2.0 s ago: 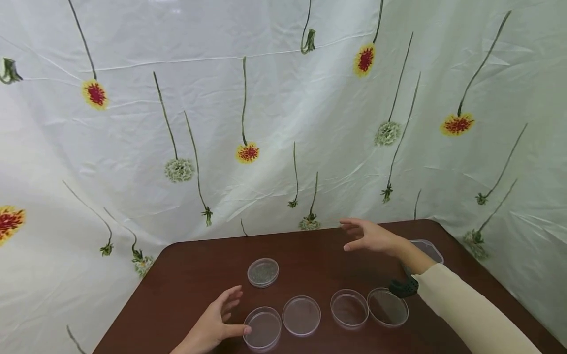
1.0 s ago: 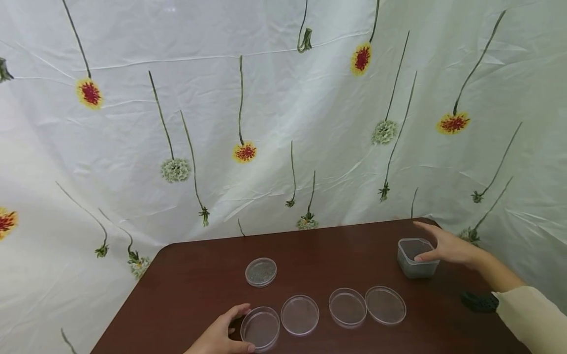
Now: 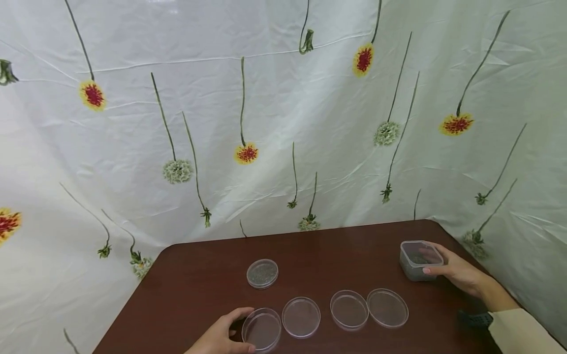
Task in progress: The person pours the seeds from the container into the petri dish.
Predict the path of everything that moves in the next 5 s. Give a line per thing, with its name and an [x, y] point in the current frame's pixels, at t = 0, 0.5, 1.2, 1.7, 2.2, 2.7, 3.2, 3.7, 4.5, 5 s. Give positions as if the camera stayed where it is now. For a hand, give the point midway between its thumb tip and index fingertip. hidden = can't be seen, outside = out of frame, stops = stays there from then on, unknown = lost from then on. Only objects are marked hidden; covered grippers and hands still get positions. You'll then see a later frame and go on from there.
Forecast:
clear square plastic seed container: [420, 261] [421, 259] [415, 246] [400, 242] [379, 244] [357, 249] [333, 257] [303, 270] [281, 282] [276, 287]
right hand: [410, 254] [410, 252] [404, 239] [389, 233] [369, 236] [346, 242] [322, 251] [293, 265] [271, 280] [266, 285]

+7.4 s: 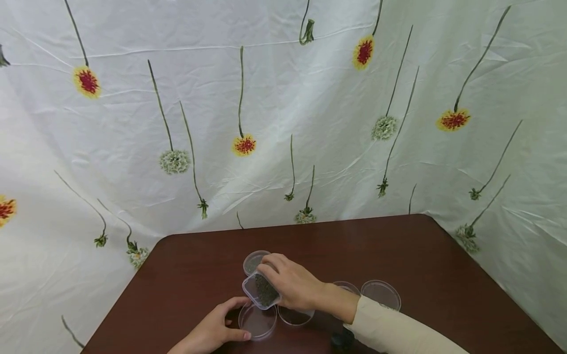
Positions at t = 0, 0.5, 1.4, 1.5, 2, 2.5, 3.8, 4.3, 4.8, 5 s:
clear square plastic seed container: [263, 289] [261, 290] [259, 291] [259, 291] [260, 289] [260, 288] [261, 280] [264, 275] stops
right hand: [253, 285] [251, 284] [250, 286] [249, 286] [249, 285] [249, 284] [252, 277] [254, 274] [255, 271] [258, 270]

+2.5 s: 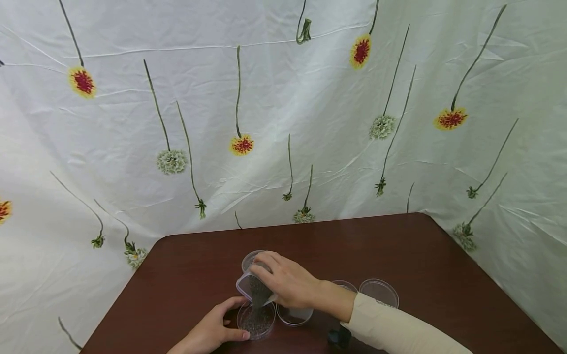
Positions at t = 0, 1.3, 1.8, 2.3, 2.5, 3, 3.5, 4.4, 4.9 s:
clear square plastic seed container: [258, 288] [259, 280] [262, 275] [263, 273] [265, 275] [268, 271] [283, 260] [303, 252] [318, 248]
right hand: [248, 284] [250, 277] [252, 273] [253, 271] [256, 270] [260, 264] [274, 254] [295, 245] [308, 242]

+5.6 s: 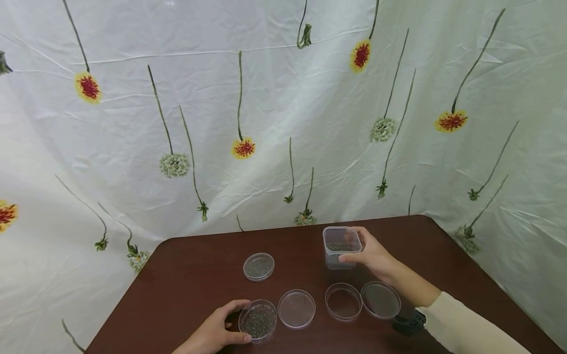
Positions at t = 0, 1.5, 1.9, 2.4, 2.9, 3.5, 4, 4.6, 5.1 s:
clear square plastic seed container: [342, 248] [397, 255] [406, 258] [411, 261] stops
right hand: [332, 242] [387, 249] [395, 252] [401, 254] [402, 252] [407, 235] [387, 232] [362, 238] [335, 251]

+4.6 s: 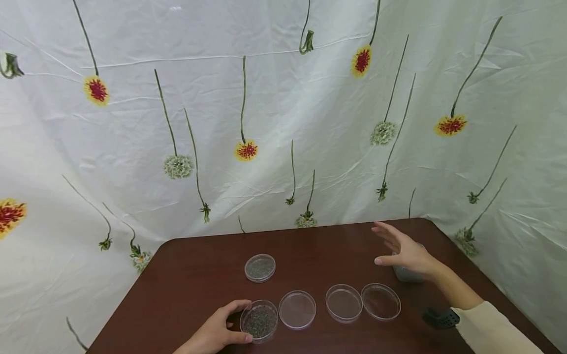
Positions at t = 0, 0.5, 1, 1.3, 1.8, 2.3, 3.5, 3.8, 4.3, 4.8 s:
clear round petri dish lid: [297, 310] [297, 310] [297, 310] [297, 310] [297, 310] [296, 310] [284, 298] [276, 298] [267, 304] [257, 315]
right hand: [363, 239] [336, 252] [308, 261] [296, 275] [282, 295] [285, 306] [268, 296] [261, 297] [253, 302] [245, 312]

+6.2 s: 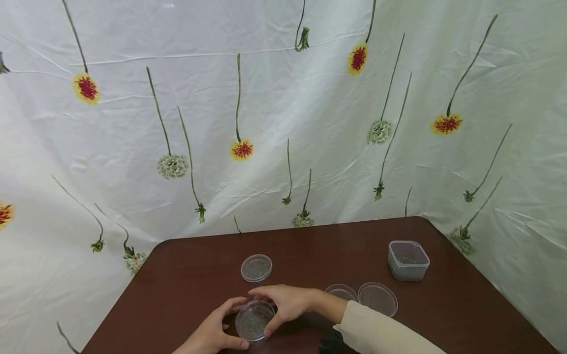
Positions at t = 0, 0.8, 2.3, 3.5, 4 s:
left hand: [237, 317] [237, 316] [253, 280] [291, 276] [304, 282]
right hand: [245, 310] [246, 312] [280, 268] [325, 253] [355, 247]

